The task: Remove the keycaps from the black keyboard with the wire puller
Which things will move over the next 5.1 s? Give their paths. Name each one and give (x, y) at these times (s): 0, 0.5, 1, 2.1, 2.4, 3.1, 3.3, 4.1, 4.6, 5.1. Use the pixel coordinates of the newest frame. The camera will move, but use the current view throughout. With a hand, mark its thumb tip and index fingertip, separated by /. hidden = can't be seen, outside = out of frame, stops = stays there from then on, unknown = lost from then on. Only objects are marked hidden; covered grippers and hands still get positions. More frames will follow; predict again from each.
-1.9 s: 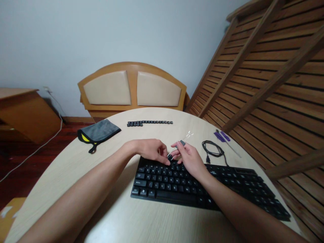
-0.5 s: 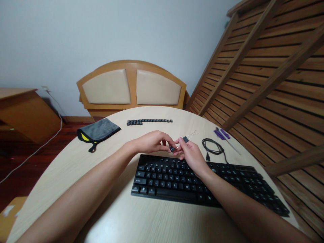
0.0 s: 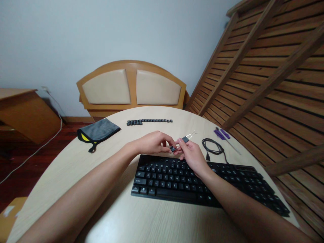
wire keycap puller: (185, 140) (184, 140) (183, 141) (182, 142) (182, 142) (173, 145) (165, 145) (147, 149) (149, 150) (150, 150)
black keycap: (173, 148) (170, 134) hidden (144, 123) stops
left hand: (172, 152)/(176, 150) (170, 137)/(172, 134) (147, 123)/(148, 121) (143, 124)/(145, 122) (143, 124)/(145, 122) (165, 142)/(167, 141) (162, 150)/(165, 150) (152, 152)/(148, 150) (153, 154)/(154, 156) (153, 154)/(154, 159)
right hand: (177, 138)/(173, 145) (176, 138)/(173, 145) (175, 138)/(172, 147) (174, 139)/(171, 147) (174, 139)/(171, 148) (166, 147)/(166, 155) (159, 146)/(161, 157) (157, 158)/(154, 158) (158, 157)/(155, 161) (158, 160)/(155, 163)

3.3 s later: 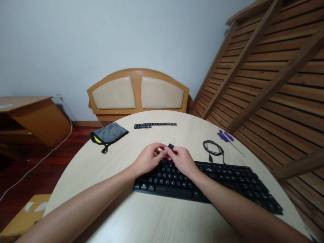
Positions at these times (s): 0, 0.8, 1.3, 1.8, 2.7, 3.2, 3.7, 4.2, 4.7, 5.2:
wire keycap puller: (171, 146) (154, 150) (156, 151) (157, 151) (161, 154) (157, 149) (155, 149) stops
black keycap: hidden hidden hidden hidden hidden hidden (162, 154) (162, 153) (160, 153) (161, 136)
left hand: (168, 151)/(171, 151) (159, 153)/(155, 151) (160, 154)/(160, 157) (160, 155)/(160, 159) (163, 158)/(159, 164) (161, 153)/(160, 158) (161, 153)/(159, 155) (159, 151)/(160, 154) stops
right hand: (165, 147)/(167, 158) (164, 158)/(160, 159) (164, 158)/(162, 161) (164, 160)/(161, 163) (167, 164)/(166, 162) (164, 166)/(163, 163) (163, 159)/(161, 157) (164, 159)/(161, 154) (163, 159)/(161, 158) (164, 139)/(161, 136)

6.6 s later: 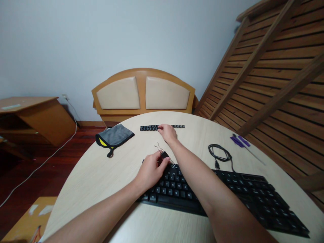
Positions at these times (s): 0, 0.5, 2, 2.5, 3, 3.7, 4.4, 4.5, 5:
wire keycap puller: (165, 155) (165, 156) (168, 161) (177, 173) (172, 161) (164, 156) (167, 159) stops
left hand: (170, 158)/(169, 162) (169, 158)/(168, 163) (172, 166)/(171, 172) (179, 176)/(178, 180) (175, 166)/(173, 175) (171, 160)/(171, 165) (173, 163)/(174, 169) (172, 162)/(172, 168) (172, 163)/(170, 171)
right hand: (159, 130)/(158, 128) (158, 130)/(157, 128) (182, 198)/(174, 173) (182, 198)/(176, 176) (179, 181)/(175, 174) (174, 173)/(171, 168) (174, 175)/(172, 163) (175, 175)/(172, 162) (173, 176)/(171, 173)

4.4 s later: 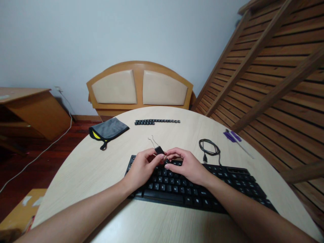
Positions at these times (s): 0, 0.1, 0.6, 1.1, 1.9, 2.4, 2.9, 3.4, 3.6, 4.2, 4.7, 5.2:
wire keycap puller: (159, 151) (158, 149) (159, 149) (158, 149) (160, 151) (159, 151) (159, 151) (159, 151) (159, 151) (161, 152) (161, 154) (165, 159)
black wired keyboard: (191, 186) (191, 186) (191, 186) (191, 186) (191, 186) (191, 186) (191, 186) (191, 186) (191, 186) (193, 188) (186, 187) (183, 187)
black keycap: (167, 162) (166, 162) (164, 164) (166, 161) (162, 124) (158, 123) stops
left hand: (164, 155)/(166, 160) (163, 154)/(164, 160) (164, 154)/(162, 162) (164, 154)/(164, 158) (163, 155)/(163, 161) (163, 154)/(164, 159) (163, 154)/(163, 160) (163, 154)/(163, 160) (163, 155)/(163, 161) (164, 155)/(165, 159) (165, 158)/(165, 164) (168, 163)/(165, 171)
right hand: (166, 166)/(164, 155) (166, 166)/(164, 155) (164, 167)/(163, 164) (166, 163)/(165, 160) (161, 127)/(160, 124) (159, 125)/(157, 123) (158, 124)/(156, 122) (158, 124)/(156, 121) (161, 126)/(158, 120) (180, 185)/(174, 164) (172, 185)/(167, 167) (170, 186)/(167, 170)

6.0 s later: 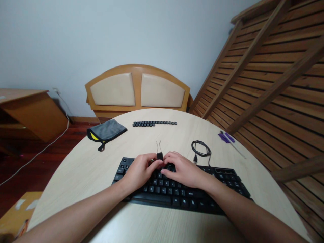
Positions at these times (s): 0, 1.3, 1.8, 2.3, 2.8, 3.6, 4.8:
black keycap: hidden (161, 169) (163, 137) (158, 125) stops
right hand: (162, 171)/(163, 170) (160, 174)/(160, 170) (163, 140)/(163, 137) (160, 127)/(158, 125) (159, 126)/(157, 124) (162, 133)/(161, 123) (163, 196)/(161, 165)

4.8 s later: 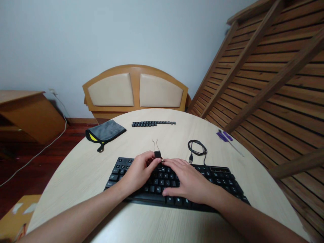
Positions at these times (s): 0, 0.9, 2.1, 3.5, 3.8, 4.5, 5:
wire keycap puller: (157, 155) (163, 163) (157, 154) stops
black keycap: hidden hidden (163, 168) (162, 127) (160, 125) stops
left hand: (161, 158)/(161, 165) (163, 167)/(160, 173) (162, 159)/(161, 165) stops
right hand: (163, 195)/(160, 164) (162, 192)/(162, 169) (163, 173)/(162, 162) (162, 129)/(161, 127) (160, 126)/(160, 125) (160, 126)/(158, 123) (160, 127)/(159, 122)

